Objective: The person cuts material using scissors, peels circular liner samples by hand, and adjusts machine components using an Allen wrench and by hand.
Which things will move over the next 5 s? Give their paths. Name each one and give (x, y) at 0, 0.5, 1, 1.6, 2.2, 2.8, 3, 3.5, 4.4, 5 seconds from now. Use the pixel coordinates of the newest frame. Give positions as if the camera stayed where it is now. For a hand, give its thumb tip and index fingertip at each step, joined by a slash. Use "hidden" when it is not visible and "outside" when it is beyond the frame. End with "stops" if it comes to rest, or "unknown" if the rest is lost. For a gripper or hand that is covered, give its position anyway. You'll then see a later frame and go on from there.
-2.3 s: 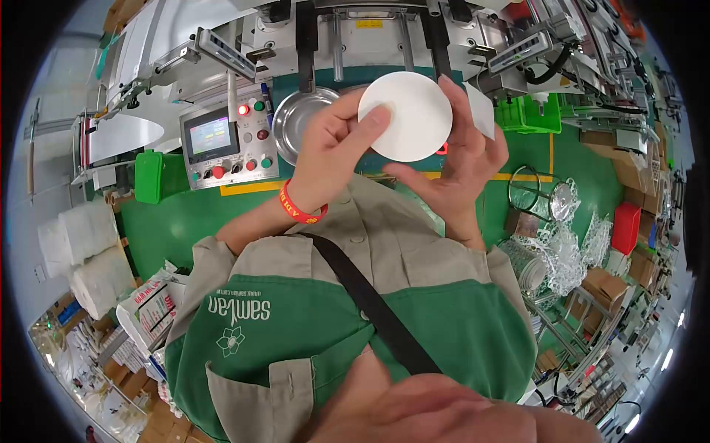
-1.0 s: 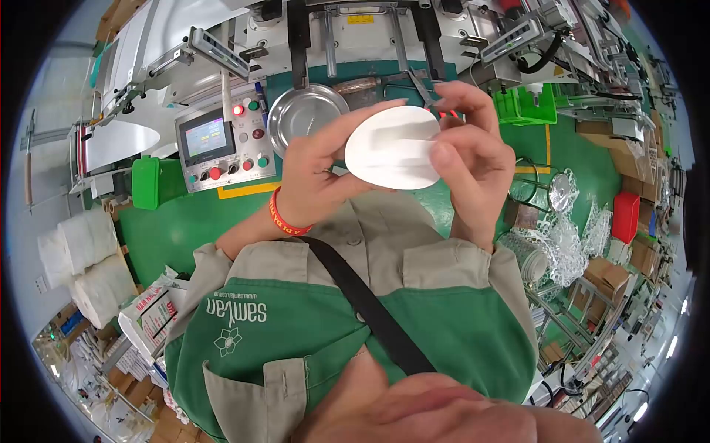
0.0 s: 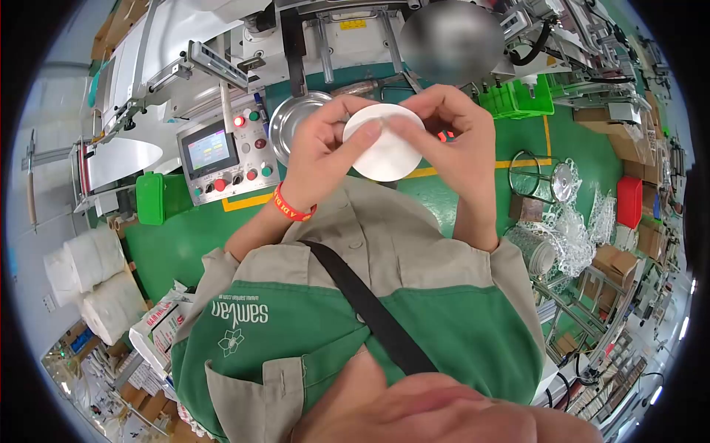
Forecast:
white circular liner with foil back: (384, 142) (379, 107) (355, 103) (329, 97) (341, 124) (364, 115) (367, 114) (368, 121) (432, 161) (520, 193)
left hand: (376, 134)/(381, 109) (359, 124)/(368, 86) (340, 127)/(340, 79) (312, 112)/(316, 80) (305, 114)/(327, 102) (350, 141)/(358, 110) (350, 135)/(360, 110) (356, 140)/(362, 128) (425, 165)/(427, 162) (513, 194)/(515, 189)
right hand: (396, 123)/(405, 112) (386, 120)/(387, 103) (363, 121)/(361, 100) (350, 90)/(353, 80) (363, 120)/(373, 58) (361, 121)/(361, 87) (360, 114)/(362, 87) (361, 108)/(363, 97) (448, 163)/(439, 176) (536, 200)/(525, 219)

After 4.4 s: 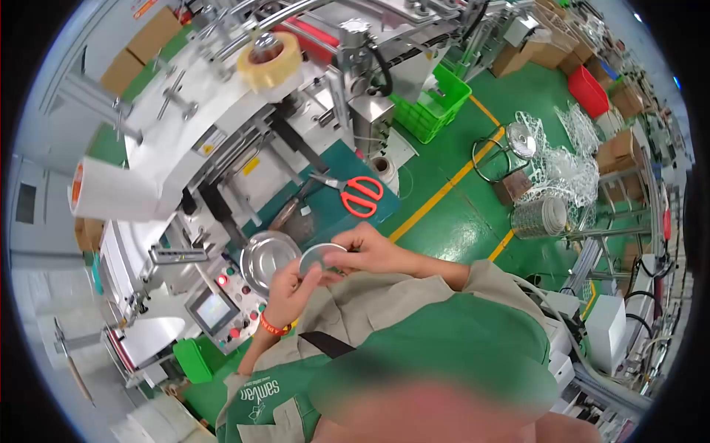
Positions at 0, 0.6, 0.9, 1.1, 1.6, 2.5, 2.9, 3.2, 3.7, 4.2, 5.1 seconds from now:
white circular liner with foil back: (322, 260) (433, 217) (443, 200) (477, 151) (533, 87) outside outside outside outside hidden hidden
left hand: (318, 267)/(324, 260) (425, 225)/(431, 215) (440, 203)/(440, 203) (477, 156)/(475, 160) (534, 89)/(532, 93) outside outside stops
right hand: (329, 257)/(335, 266) (452, 211)/(457, 233) (455, 195)/(454, 201) (489, 151)/(488, 156) (541, 91)/(538, 87) outside outside outside outside stops

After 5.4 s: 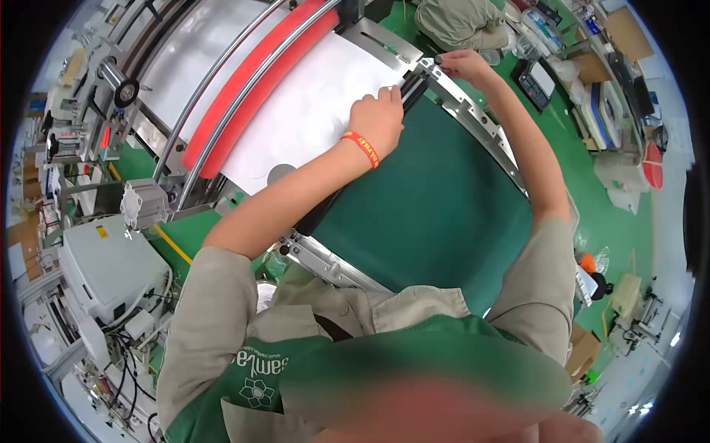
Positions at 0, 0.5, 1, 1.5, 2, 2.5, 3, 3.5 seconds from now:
left hand: (397, 127)/(392, 92) (391, 118)/(391, 89) (388, 115)/(390, 87) (382, 115)/(386, 86) stops
right hand: (436, 59)/(434, 60) (440, 53)/(438, 55) (429, 58)/(426, 57) (436, 54)/(435, 55) (435, 58)/(433, 59) (453, 56)/(453, 60) (441, 57)/(441, 62) (450, 71)/(446, 69)

